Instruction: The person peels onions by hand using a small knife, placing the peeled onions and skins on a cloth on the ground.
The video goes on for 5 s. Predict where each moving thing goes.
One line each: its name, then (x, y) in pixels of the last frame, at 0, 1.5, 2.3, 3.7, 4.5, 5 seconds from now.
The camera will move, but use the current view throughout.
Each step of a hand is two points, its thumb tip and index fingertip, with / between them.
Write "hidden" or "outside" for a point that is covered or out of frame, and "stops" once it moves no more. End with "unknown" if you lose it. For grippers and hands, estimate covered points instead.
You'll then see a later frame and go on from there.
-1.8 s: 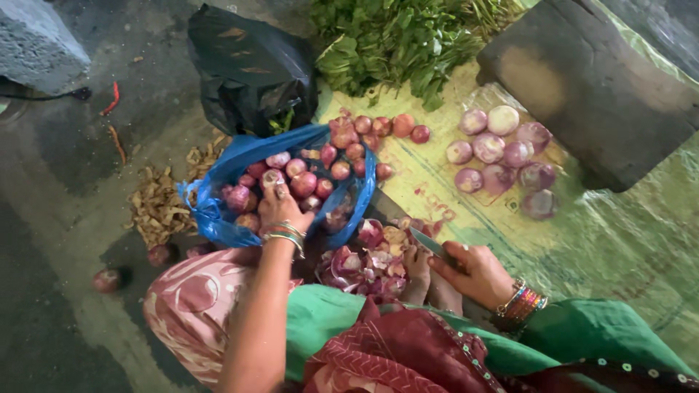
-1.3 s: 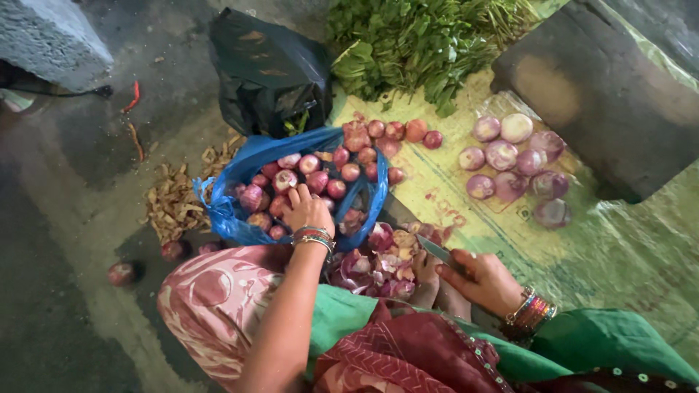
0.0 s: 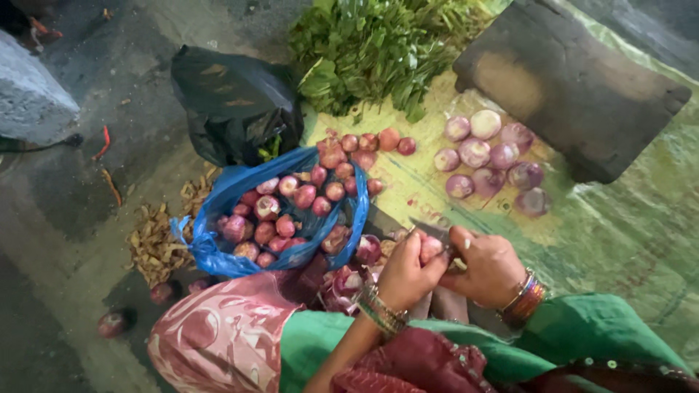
small knife with orange handle: (439, 234) (403, 163) (387, 277) (438, 194) (429, 198) (417, 216)
small pale pink onion: (430, 249) (404, 179) (373, 178) (414, 197) (405, 196) (411, 197)
left hand: (445, 254)/(428, 251) (397, 178)/(401, 166) (354, 187)/(356, 164) (401, 211)/(399, 172) (398, 222)/(392, 171) (406, 215)/(403, 177)
right hand: (436, 275)/(455, 244) (409, 168)/(420, 188) (389, 294)/(412, 280) (427, 208)/(466, 215) (416, 223)/(436, 216) (413, 230)/(434, 229)

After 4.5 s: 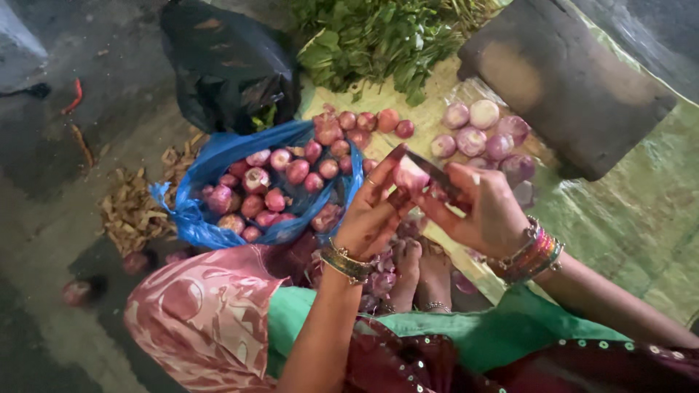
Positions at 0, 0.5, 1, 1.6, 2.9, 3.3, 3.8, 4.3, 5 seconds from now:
small knife with orange handle: (439, 178) (424, 196) (422, 199) (437, 177) (423, 184) (439, 174) (431, 179) (433, 203) (440, 169)
small pale pink onion: (412, 175) (417, 177) (396, 179) (412, 183) (414, 177) (422, 183) (419, 190) (428, 190) (417, 176)
left hand: (403, 200)/(400, 148) (411, 195)/(409, 156) (398, 194)/(388, 152) (408, 193)/(412, 157) (401, 193)/(409, 160) (413, 206)/(414, 162) (409, 195)/(415, 165) (421, 208)/(421, 169) (406, 197)/(402, 154)
right hand: (423, 203)/(444, 196) (418, 210)/(441, 210) (411, 217)/(439, 216) (425, 196)/(432, 205) (428, 197)/(433, 200) (423, 199)/(435, 192) (423, 200)/(452, 202) (434, 206)/(455, 201) (428, 186)/(434, 188)

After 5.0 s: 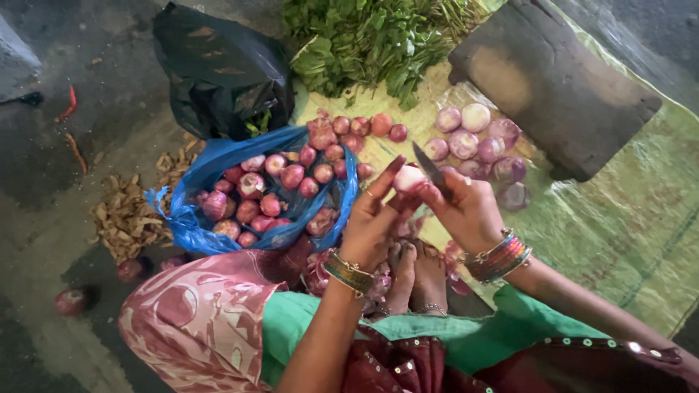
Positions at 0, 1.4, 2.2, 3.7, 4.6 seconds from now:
small knife with orange handle: (434, 174) (421, 189) (415, 192) (396, 277) (394, 279)
small pale pink onion: (411, 181) (400, 196) (408, 193) (406, 142) (422, 143)
handful of unpeeled red onions: (351, 130) (351, 130) (351, 130) (338, 140) (284, 165)
left hand: (400, 202)/(396, 159) (414, 204)/(402, 176) (427, 191)/(410, 169) (379, 173)/(372, 155) (416, 168)/(430, 134)
right hand: (422, 191)/(428, 192) (411, 229)/(438, 207) (420, 212)/(420, 209) (406, 278)/(439, 285) (402, 284)/(427, 278)

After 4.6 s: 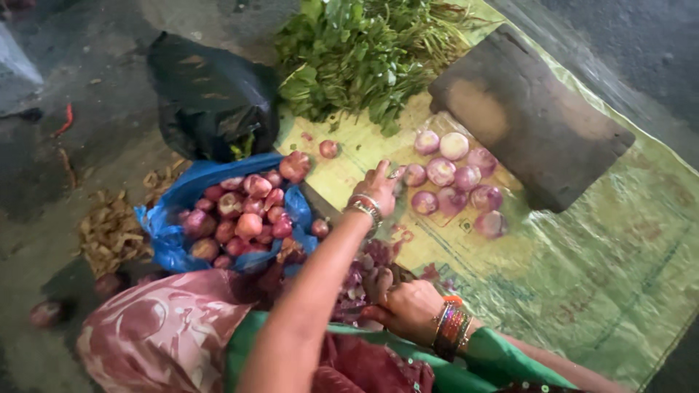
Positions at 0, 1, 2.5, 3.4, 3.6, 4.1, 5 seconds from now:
small knife with orange handle: (360, 310) (367, 299) (397, 274) (392, 273) (394, 270) (391, 216) (383, 217)
small pale pink onion: (396, 175) (456, 161) stops
small purple onion: hidden hidden (362, 221) (355, 212) (360, 216) (358, 219) (341, 217)
left hand: (391, 198)/(404, 166) (300, 184)/(291, 156) (343, 208)/(360, 208) (350, 221)/(346, 200) (347, 218)/(351, 206) (359, 229)/(361, 205) (334, 219)/(338, 200)
right hand: (367, 315)/(394, 310) (370, 314)/(387, 293) (386, 202)/(380, 220) (359, 215)/(355, 218) (376, 213)/(368, 213) (374, 215)/(378, 225) (365, 232)/(370, 222)

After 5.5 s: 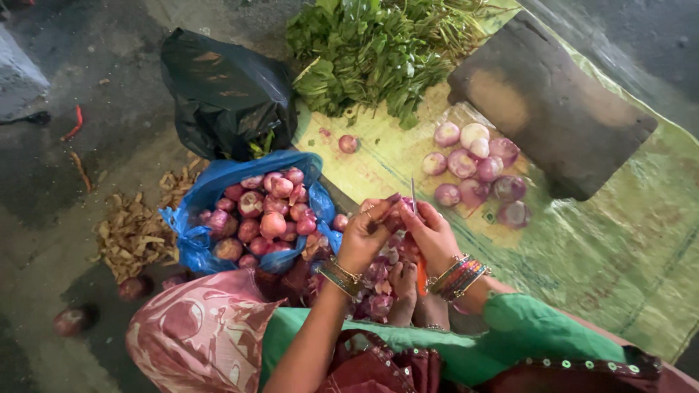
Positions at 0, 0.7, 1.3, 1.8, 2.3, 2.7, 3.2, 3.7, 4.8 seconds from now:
small knife with orange handle: (416, 214) (416, 214) (431, 217) (407, 213) (413, 202) (412, 198) (402, 208) (408, 189) (414, 190)
small purple onion: (401, 210) (398, 216) (405, 209) (385, 206) (398, 211) (399, 210) (399, 212) (402, 207) (398, 203)
left hand: (396, 221)/(398, 197) (382, 205)/(383, 201) (378, 201)/(374, 206) (387, 213)/(379, 194) (412, 219)/(404, 190) (412, 221)/(402, 189) (411, 224)/(408, 195) (394, 218)/(397, 192) (391, 210)/(396, 188)
right hand: (407, 210)/(400, 210) (393, 222)/(404, 209) (410, 209)/(411, 205) (389, 238)/(413, 224) (402, 234)/(420, 217) (405, 236)/(422, 217) (401, 240)/(398, 224) (415, 200)/(409, 204) (404, 210)/(428, 212)

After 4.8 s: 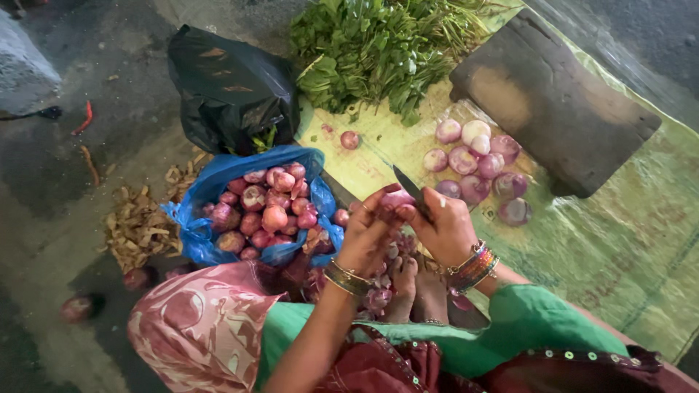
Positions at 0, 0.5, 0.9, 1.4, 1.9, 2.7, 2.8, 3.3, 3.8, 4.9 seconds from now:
small knife with orange handle: (413, 191) (398, 214) (414, 188) (398, 215) (401, 211) (382, 267) (385, 248) (405, 214) (403, 211) (401, 200)
small purple onion: (396, 203) (398, 204) (399, 204) (380, 210) (388, 218) (354, 194) (357, 196) (386, 215) (390, 218) (392, 213)
left hand: (389, 210)/(395, 188) (387, 220)/(387, 192) (386, 218)/(388, 186) (358, 223)/(376, 178) (369, 236)/(377, 194) (348, 210)/(349, 182) (347, 201)/(358, 184) (386, 210)/(391, 205) (400, 230)/(400, 199) (391, 212)/(392, 191)
right hand: (402, 210)/(426, 213) (398, 226)/(419, 225) (410, 199)/(426, 212) (384, 241)/(396, 233) (386, 234)/(405, 233) (387, 287)/(403, 267) (387, 274)/(399, 250) (389, 245)/(422, 231) (396, 245)/(417, 225) (410, 216)/(411, 224)

